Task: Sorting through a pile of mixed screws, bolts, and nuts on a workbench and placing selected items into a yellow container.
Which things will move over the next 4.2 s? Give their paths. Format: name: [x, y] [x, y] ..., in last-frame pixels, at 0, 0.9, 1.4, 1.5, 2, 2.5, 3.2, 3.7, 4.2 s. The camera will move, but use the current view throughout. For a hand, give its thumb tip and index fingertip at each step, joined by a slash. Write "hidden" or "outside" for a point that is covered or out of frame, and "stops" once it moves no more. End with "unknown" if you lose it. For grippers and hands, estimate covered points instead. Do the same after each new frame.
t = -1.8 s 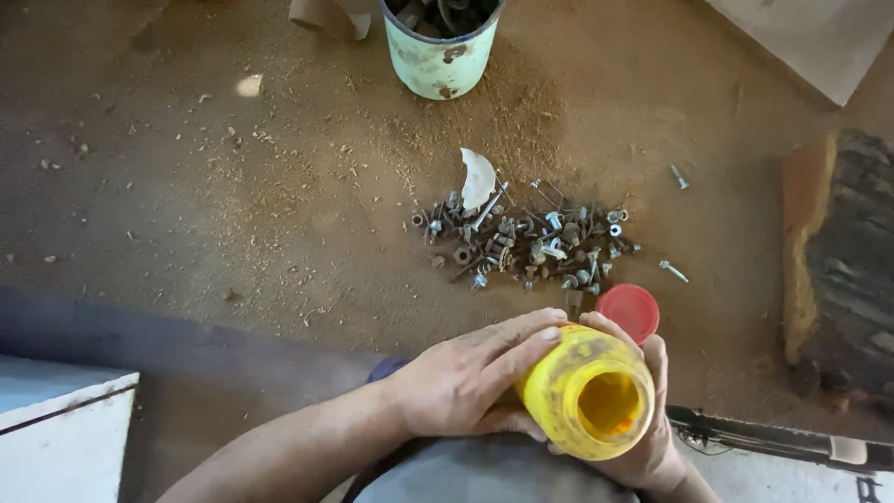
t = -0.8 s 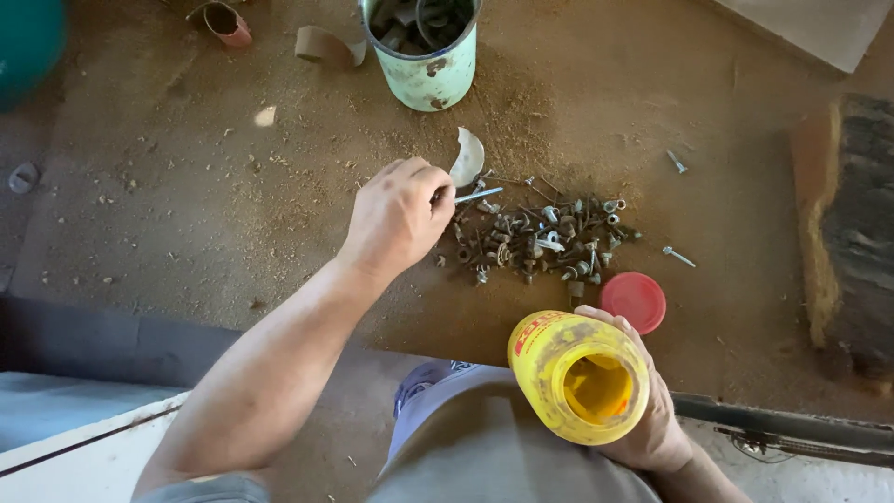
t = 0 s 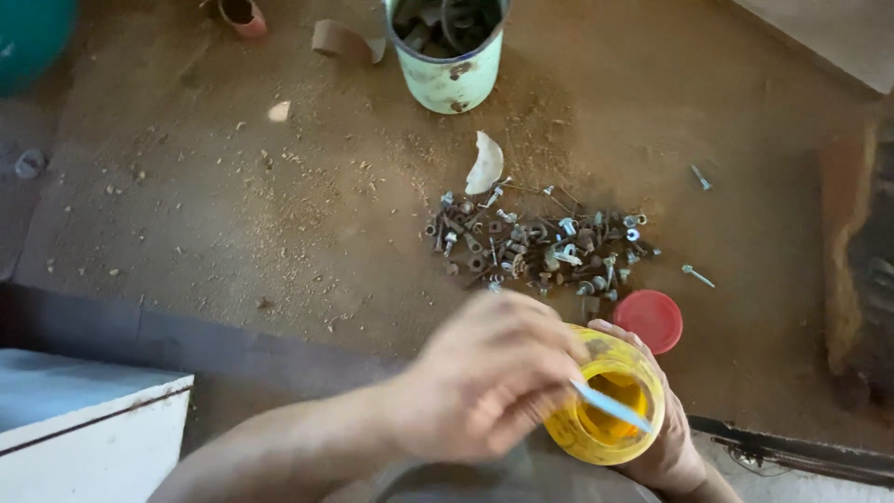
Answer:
yellow plastic container: [606, 400] [609, 405] [584, 384] stops
small silver screw: [493, 197] [493, 197] [512, 208] [516, 210] [536, 222] [538, 244] [541, 250] [563, 257] [601, 257]
left hand: [571, 394]/[575, 386] [606, 385]/[599, 380] [496, 207]/[510, 188] [490, 196]/[501, 197] [528, 226]/[534, 217] [526, 235]/[529, 231] [532, 248]/[522, 245] [539, 261]/[530, 258] [571, 269]/[566, 256]
right hand: [586, 389]/[603, 338] [590, 351]/[564, 323] [566, 417]/[627, 331] [564, 415]/[631, 332] [568, 416]/[633, 330] [571, 416]/[625, 331] [576, 402]/[626, 331] [572, 409]/[623, 328] [580, 414]/[631, 331]

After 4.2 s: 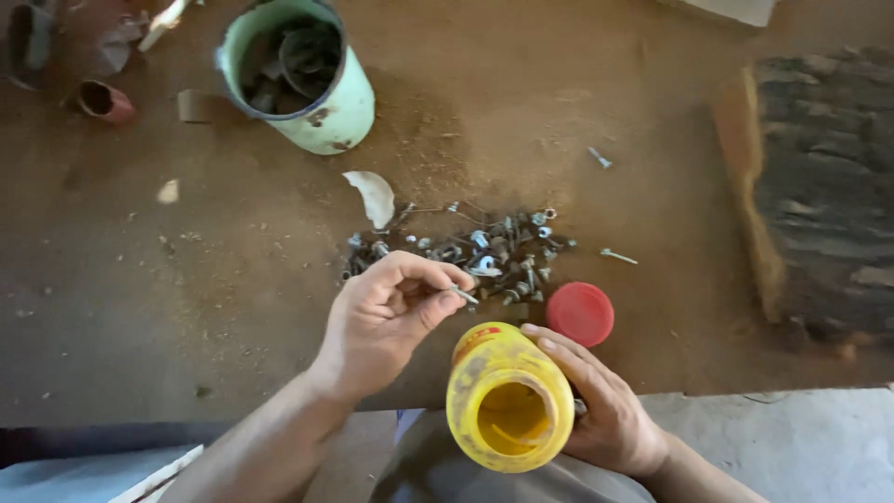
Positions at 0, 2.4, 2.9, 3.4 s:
short dark bolt: hidden [326, 309] [316, 312] [363, 280]
left hand: [456, 302]/[446, 291] [319, 312]/[322, 299] [327, 308]/[324, 299] [372, 279]/[366, 269]

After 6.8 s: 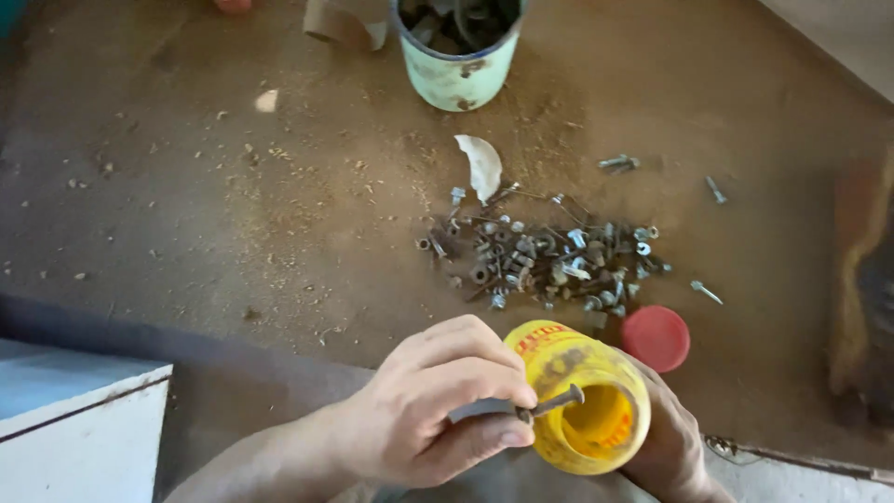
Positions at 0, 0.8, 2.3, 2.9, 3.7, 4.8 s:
yellow plastic container: hidden [552, 398] [372, 336] [375, 340] [381, 338] [492, 398]
red plastic lid: [655, 338] [655, 338] [655, 338] [655, 338] [655, 338] [696, 345]
long dark bolt: [553, 404] hidden [366, 332] [370, 332] [378, 335] hidden
silver-headed bolt: hidden hidden hidden [626, 288] [654, 336] hidden
left hand: [523, 427]/[526, 393] outside/[537, 335] [410, 400]/[314, 296] [416, 402]/[320, 299] [419, 398]/[328, 296] [493, 469]/[466, 333]

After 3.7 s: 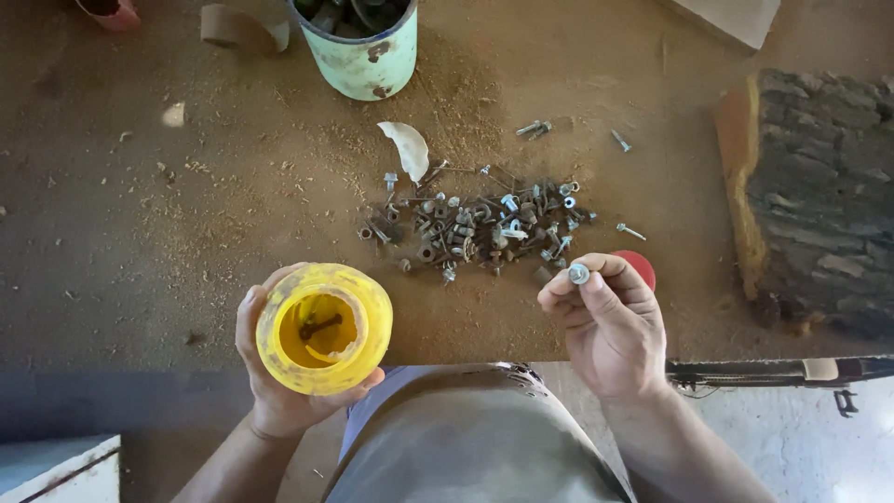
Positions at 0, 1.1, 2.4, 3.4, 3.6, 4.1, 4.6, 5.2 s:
yellow plastic container: [324, 328] [443, 362] [473, 363] [350, 335] [405, 403] [481, 420] [607, 430] [534, 419]
red plastic lid: [636, 271] [623, 283] [650, 284] stops
rusty wide-headed bolt: hidden hidden hidden [481, 261] [494, 271] [519, 419] hidden hidden
left hand: [376, 382]/[259, 294] [457, 431]/[405, 303] [472, 423]/[437, 307] [373, 387]/[302, 317] [430, 476]/[359, 349] [497, 484]/[454, 362] outside/[590, 387] [527, 492]/[502, 376]
right hand: [586, 279]/[576, 272] [603, 285]/[615, 253] [538, 373]/[545, 362] [470, 258]/[477, 246] [499, 290]/[501, 268] [535, 441]/[532, 397] [609, 403]/[574, 377] [534, 485]/[549, 362]

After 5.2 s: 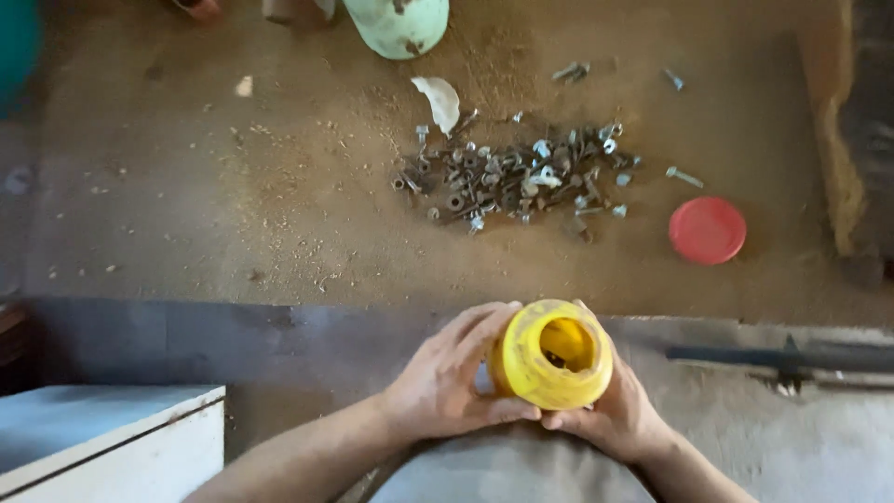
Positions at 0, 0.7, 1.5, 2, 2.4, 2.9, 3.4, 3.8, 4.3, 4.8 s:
yellow plastic container: [552, 355] [510, 353] stops
small rusty bolt: hidden hidden [422, 205] [424, 204] [443, 272] hidden hidden hidden hidden hidden
small rusty bolt: hidden hidden hidden hidden hidden [457, 151] [485, 262] hidden hidden hidden
gray round-headed bolt: hidden hidden hidden hidden hidden hidden hidden hidden [493, 186] [487, 238]
left hand: [534, 418]/[514, 305] [414, 265]/[414, 227] [425, 212]/[417, 203] [424, 215]/[425, 199] [446, 285]/[449, 267] [454, 160]/[456, 138] [471, 265]/[477, 258] [492, 203]/[490, 175] [488, 192]/[487, 188] [474, 240]/[482, 238]
right hand: [551, 422]/[578, 307] [487, 418]/[507, 342] [490, 415]/[521, 338] [488, 417]/[532, 312] [488, 418]/[526, 314] [489, 417]/[525, 316] [490, 414]/[524, 315] [486, 415]/[523, 312] stops

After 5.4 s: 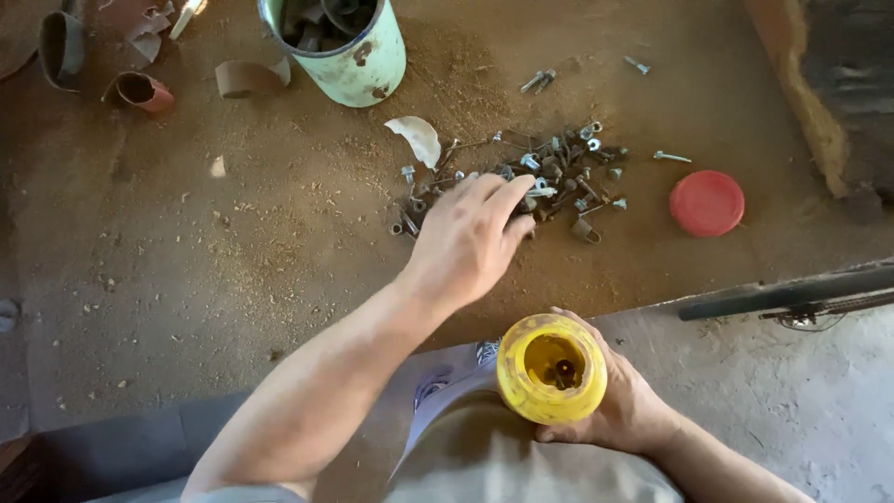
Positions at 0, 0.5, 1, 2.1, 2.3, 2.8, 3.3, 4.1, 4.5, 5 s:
yellow plastic container: [552, 369] [552, 369] [552, 369] [559, 369] [567, 371] [601, 357] stops
left hand: [525, 222]/[526, 181] [517, 211]/[517, 201] [519, 214]/[514, 169] [565, 392]/[573, 349] [567, 363]/[574, 322] [548, 200]/[554, 185] [548, 200]/[548, 198] [600, 218]/[590, 202] [655, 290]/[643, 282] [606, 255]/[599, 239]
right hand: [543, 442]/[552, 324] [549, 441]/[556, 318] [547, 440]/[560, 314] [554, 437]/[561, 315] [562, 435]/[566, 319] [588, 424]/[620, 311] [595, 426]/[615, 311] stops

